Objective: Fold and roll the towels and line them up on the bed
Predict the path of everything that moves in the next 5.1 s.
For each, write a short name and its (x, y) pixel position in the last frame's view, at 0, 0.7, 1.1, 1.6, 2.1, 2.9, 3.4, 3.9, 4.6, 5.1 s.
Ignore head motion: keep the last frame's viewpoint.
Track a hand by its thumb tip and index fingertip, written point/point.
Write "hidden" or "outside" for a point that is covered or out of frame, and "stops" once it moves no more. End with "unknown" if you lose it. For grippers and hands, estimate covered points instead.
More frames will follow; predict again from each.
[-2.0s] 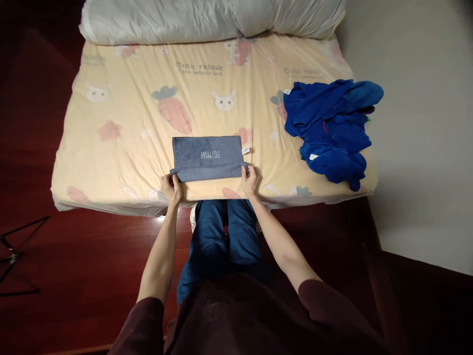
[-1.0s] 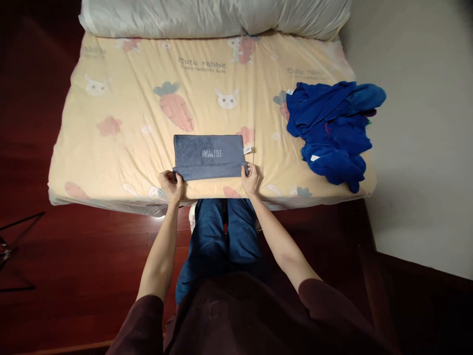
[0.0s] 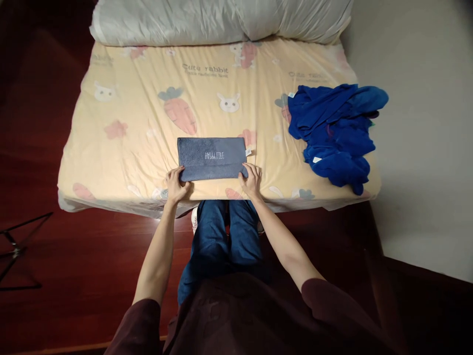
gray-blue towel: (213, 159) (213, 158) (213, 158) (212, 165) (212, 166) (212, 166) (211, 165) (213, 167) stops
left hand: (188, 182)/(186, 168) (183, 176)/(184, 169) (180, 173)/(180, 171) (176, 172)/(173, 168) (175, 172)/(175, 170) (191, 179)/(183, 165) (182, 176)/(182, 166) (180, 173)/(181, 170) (177, 172)/(176, 170) (179, 172)/(178, 173)
right hand: (241, 173)/(242, 164) (248, 176)/(243, 165) (249, 171)/(248, 165) (250, 168)/(250, 166) (248, 169)/(250, 168) (239, 177)/(240, 165) (246, 177)/(240, 164) (249, 175)/(245, 168) (249, 170)/(252, 166) (248, 168)/(250, 169)

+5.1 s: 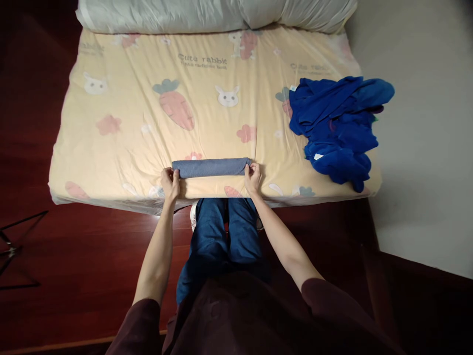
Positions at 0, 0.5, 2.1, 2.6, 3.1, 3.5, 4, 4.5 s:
gray-blue towel: (211, 168) (211, 166) (219, 167) (217, 165) (197, 144) (98, 110) (87, 129) (97, 126)
left hand: (176, 170)/(174, 171) (172, 168)/(174, 172) (185, 181)/(190, 164) (191, 182)/(197, 167) (186, 177)/(182, 161) (113, 156)/(82, 144) (100, 163)/(79, 156) (96, 165)/(50, 162)
right hand: (247, 165)/(249, 167) (251, 165)/(249, 166) (250, 183)/(251, 175) unknown

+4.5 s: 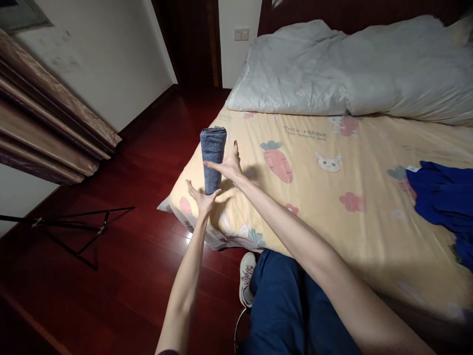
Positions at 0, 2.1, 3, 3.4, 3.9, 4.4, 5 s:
left hand: (220, 189)/(195, 178) (355, 339)/(352, 337) unknown

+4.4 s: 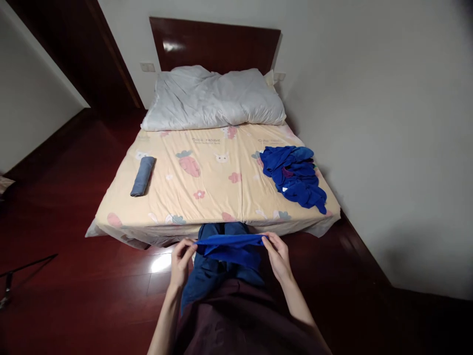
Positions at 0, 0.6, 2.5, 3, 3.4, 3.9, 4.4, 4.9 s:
royal blue towel: (230, 249) (220, 255) (153, 329) (168, 315) (204, 259) (212, 233) (211, 228) (206, 170)
left hand: (196, 244)/(193, 252) (178, 242)/(176, 239) unknown
right hand: (262, 237)/(261, 236) (245, 241)/(244, 247) (280, 280)/(272, 274) (287, 310)/(291, 307) (291, 230)/(290, 229) (305, 241)/(300, 237) (289, 191)/(286, 189) (277, 171)/(275, 167)

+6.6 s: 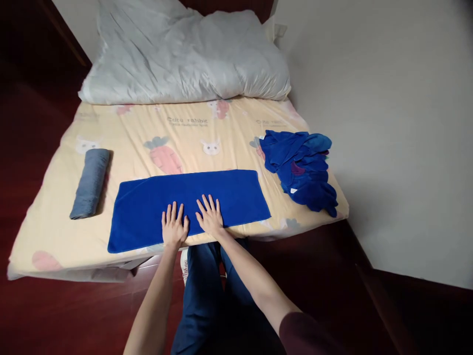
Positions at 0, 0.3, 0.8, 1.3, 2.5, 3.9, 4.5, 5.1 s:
left hand: (187, 220)/(183, 206) (178, 222)/(176, 208) (145, 227)/(135, 216) (143, 228)/(133, 215) (142, 229)/(134, 215) (140, 232)/(132, 218) (185, 219)/(183, 205) (157, 194)/(149, 185)
right hand: (196, 216)/(196, 201) (210, 210)/(211, 197) (249, 202)/(253, 191) (211, 210)/(210, 198) (252, 174)/(250, 170) (204, 213)/(210, 198) (203, 214)/(206, 201) (203, 215)/(207, 201)

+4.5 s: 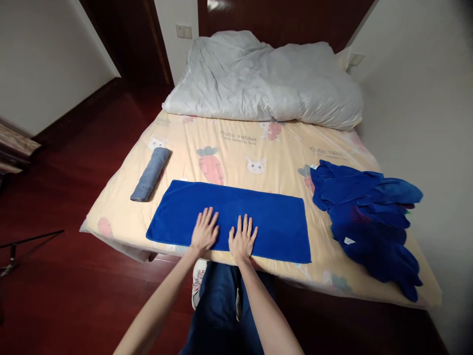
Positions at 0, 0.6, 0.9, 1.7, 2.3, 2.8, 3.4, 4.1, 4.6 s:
left hand: (217, 226)/(218, 212) (198, 194)/(193, 183) (186, 191)/(182, 180) (162, 261)/(154, 247) (222, 293)/(222, 279) (232, 254)/(236, 244) (232, 251)/(235, 247) (233, 252)/(236, 251) (233, 254)/(234, 256)
right hand: (234, 228)/(241, 215) (235, 228)/(241, 216) (234, 228)/(241, 216) (287, 247)/(295, 238) (256, 330)/(264, 304) (257, 329)/(265, 303) (244, 193)/(241, 190) (236, 184)/(236, 185) (240, 181)/(240, 178)

